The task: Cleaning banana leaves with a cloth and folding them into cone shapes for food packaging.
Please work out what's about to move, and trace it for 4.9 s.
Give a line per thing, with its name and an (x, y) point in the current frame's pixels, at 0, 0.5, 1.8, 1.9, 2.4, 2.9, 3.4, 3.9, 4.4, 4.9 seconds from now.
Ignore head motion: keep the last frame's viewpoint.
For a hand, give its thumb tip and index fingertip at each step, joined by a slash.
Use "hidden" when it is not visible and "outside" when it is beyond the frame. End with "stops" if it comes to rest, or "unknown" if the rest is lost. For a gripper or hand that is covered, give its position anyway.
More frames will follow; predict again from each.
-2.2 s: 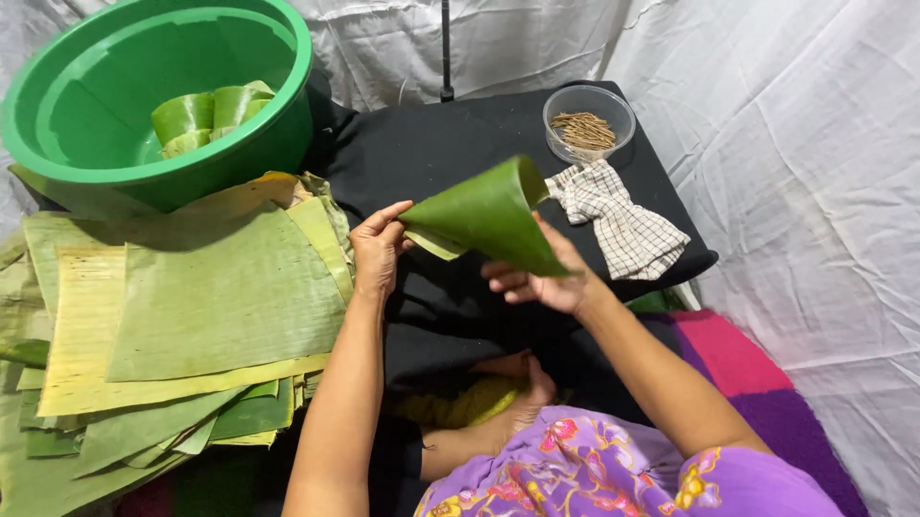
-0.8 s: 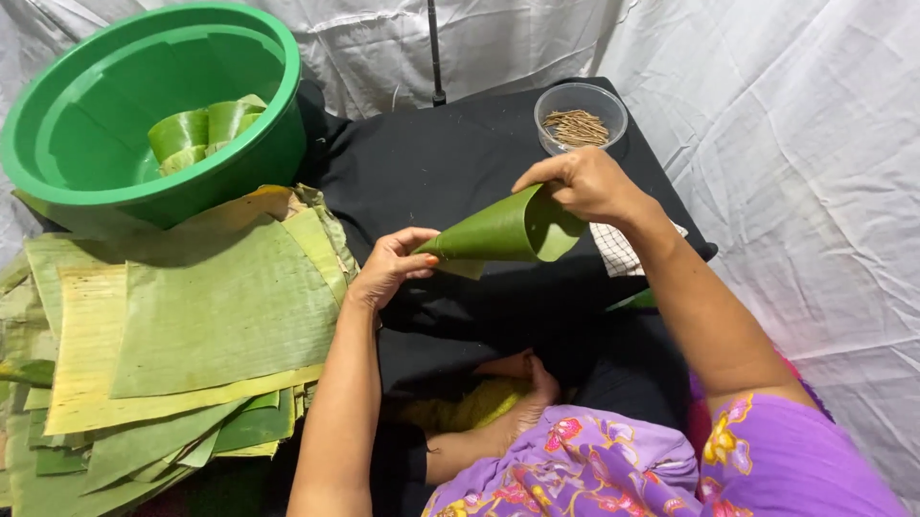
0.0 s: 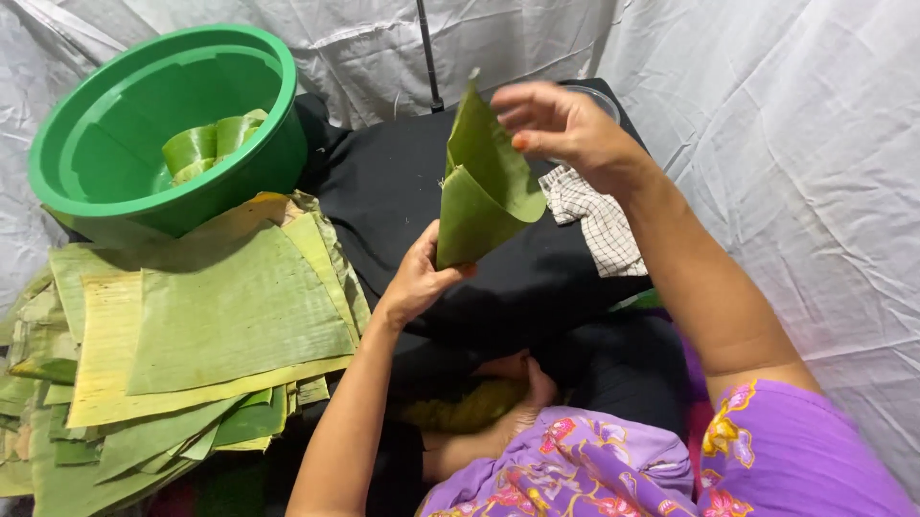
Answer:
banana leaf cone: (482, 194) (495, 217) (476, 174) (471, 167) (511, 101) (495, 96) (484, 104) (486, 105) (463, 103) (473, 98)
left hand: (466, 275)/(470, 231) (516, 313)/(509, 304) (457, 227)/(470, 224) (463, 214)/(466, 213) (504, 149)/(484, 139) (496, 145)/(485, 131) (494, 148)/(479, 139) (500, 149)/(481, 138) (472, 143)/(466, 137) (466, 137)/(462, 129)
right hand: (515, 148)/(494, 102) (489, 162)/(470, 133) (489, 198)/(482, 179) (486, 191)/(483, 168) (521, 140)/(533, 117) (506, 157)/(522, 114) (545, 138)/(539, 135) (536, 140)/(536, 139) (509, 138)/(501, 124) (493, 139)/(488, 133)

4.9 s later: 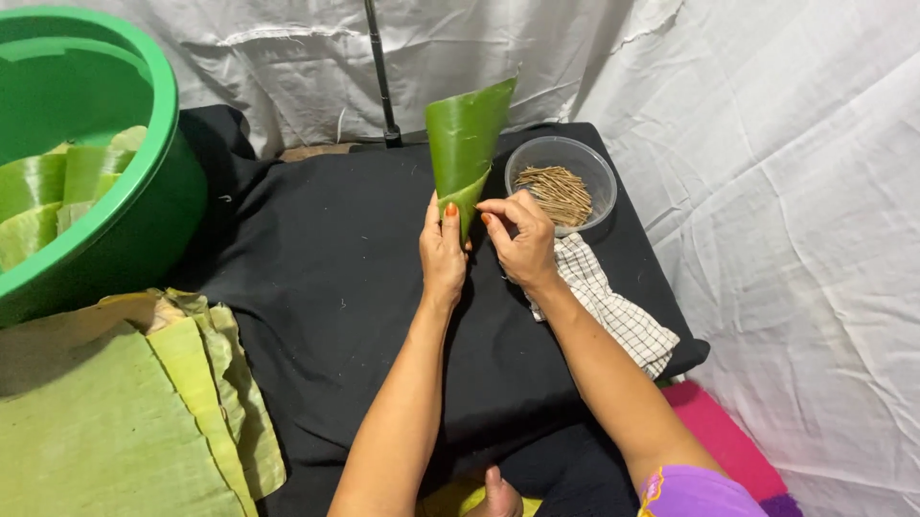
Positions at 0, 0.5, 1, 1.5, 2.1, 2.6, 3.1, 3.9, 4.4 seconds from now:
banana leaf cone: (463, 151) (471, 151) (471, 150) (474, 151) (488, 153) (495, 156) (472, 147) (490, 150) (449, 146)

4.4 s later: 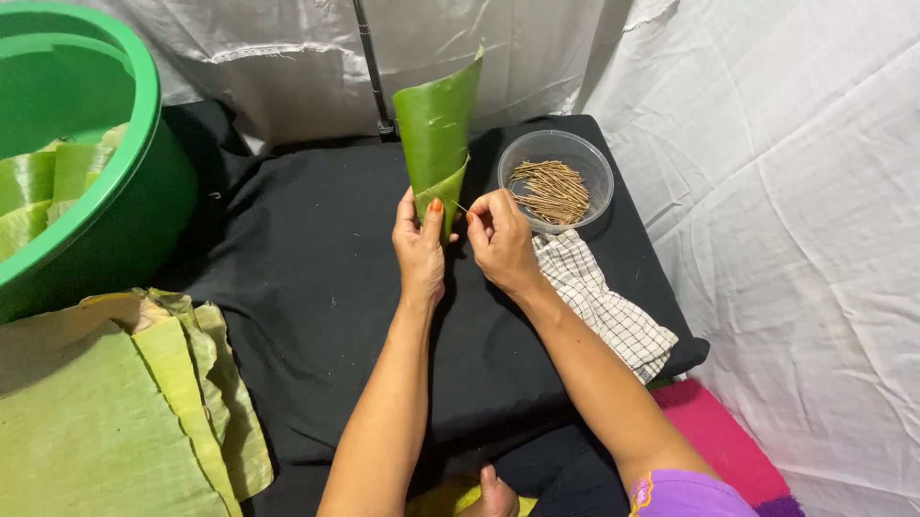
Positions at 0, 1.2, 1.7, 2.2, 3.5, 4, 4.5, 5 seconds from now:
banana leaf cone: (436, 144) (471, 148) (466, 145) (475, 148) (506, 231) (526, 284) (516, 317) (442, 385)
left hand: (435, 202)/(420, 181) (465, 210)/(448, 181) (436, 201)/(439, 189) (448, 206)/(450, 199) (460, 313)/(447, 245) (412, 349)/(417, 313) (390, 331)/(387, 302) (381, 316)/(386, 293)
right hand: (468, 212)/(472, 215) (471, 220)/(473, 213) (467, 217)/(470, 209) (466, 215)/(475, 211) (635, 207)/(564, 196) (603, 260)/(590, 230) (568, 297)/(574, 253) (447, 431)/(417, 428)

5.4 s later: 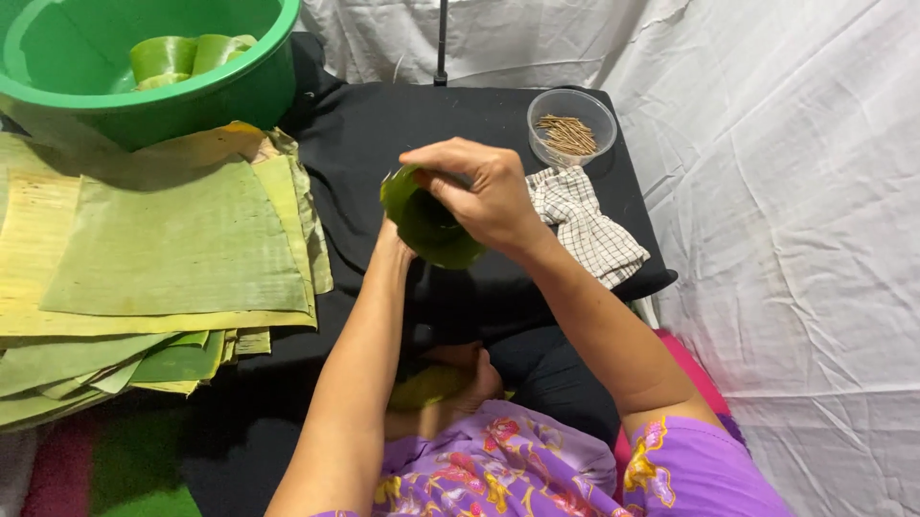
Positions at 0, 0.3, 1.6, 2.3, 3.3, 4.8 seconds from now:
banana leaf cone: (431, 218) (458, 202) (488, 171) (476, 206) (492, 190) (478, 178)
left hand: (421, 183)/(423, 176) (407, 179)/(404, 166) (375, 194)/(368, 184) (378, 191)/(372, 179) (382, 204)/(374, 187) (436, 235)/(430, 174)
right hand: (418, 177)/(403, 166) (462, 167)/(455, 120) (589, 165)/(537, 164) (527, 193)/(528, 142) (585, 181)/(534, 172) (492, 145)/(492, 124)

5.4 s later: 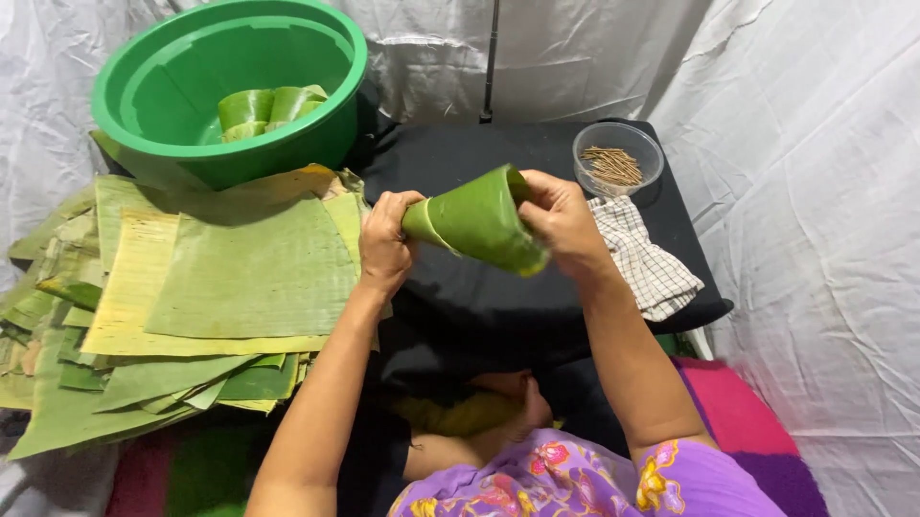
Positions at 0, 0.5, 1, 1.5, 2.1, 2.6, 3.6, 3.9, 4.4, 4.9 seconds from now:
banana leaf cone: (477, 220) (416, 170) (358, 84) (325, 34) (325, 71) (317, 84) (299, 84) stops
pale green banana leaf sheet: (256, 276) (256, 276) (256, 276) (256, 276) (256, 276) (256, 276) (256, 276) (242, 267) (239, 278) (273, 305)
left hand: (420, 222)/(427, 202) (392, 227)/(374, 189) (310, 144)/(287, 91) (299, 108)/(288, 51) (306, 116)/(292, 67) (274, 105)/(284, 65) (172, 256)/(162, 239) (211, 271)/(166, 259) (201, 273)/(173, 272) (183, 310)/(169, 277)
right hand: (518, 215)/(496, 180) (486, 114)/(463, 82) (434, 66)/(431, 32) (373, 4)/outside (363, 49)/(379, 26) (363, 71)/(367, 49) (315, 220)/(313, 180) (313, 245)/(313, 193) (348, 285)/(351, 228) (377, 304)/(378, 250)

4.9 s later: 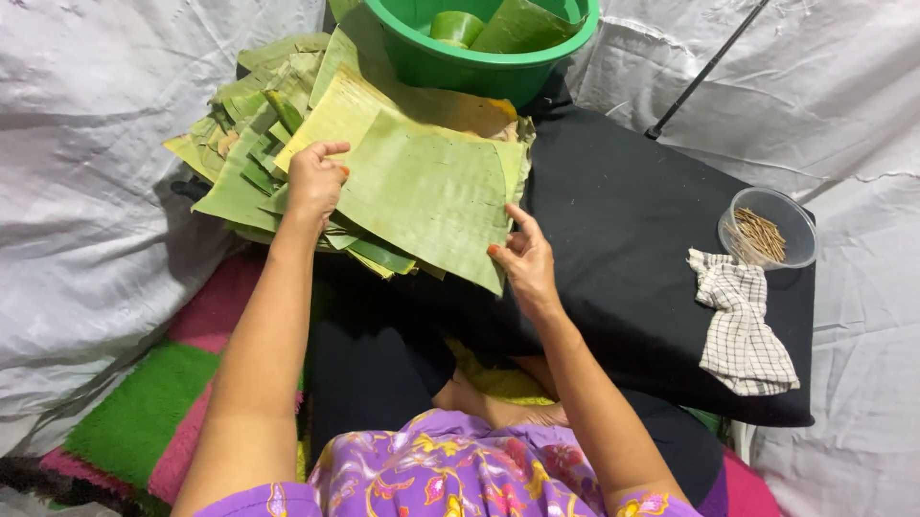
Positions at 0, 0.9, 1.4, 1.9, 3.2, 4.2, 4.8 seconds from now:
pale green banana leaf sheet: (428, 197) (571, 190) (669, 247) (651, 266) (635, 265) stops
white checkered cloth: (740, 323) (740, 323) (740, 323) (740, 323) (660, 288) (690, 305) (680, 313)
left hand: (341, 175)/(344, 145) (478, 188)/(503, 161) (576, 233)/(603, 216) (570, 253)/(585, 231) (565, 254)/(574, 244) stops
right hand: (487, 249)/(511, 205) (628, 270)/(636, 241) (715, 326)/(730, 299) (697, 321)/(702, 294) (624, 272)/(626, 244) (686, 281)/(687, 250) (675, 298)/(676, 271)

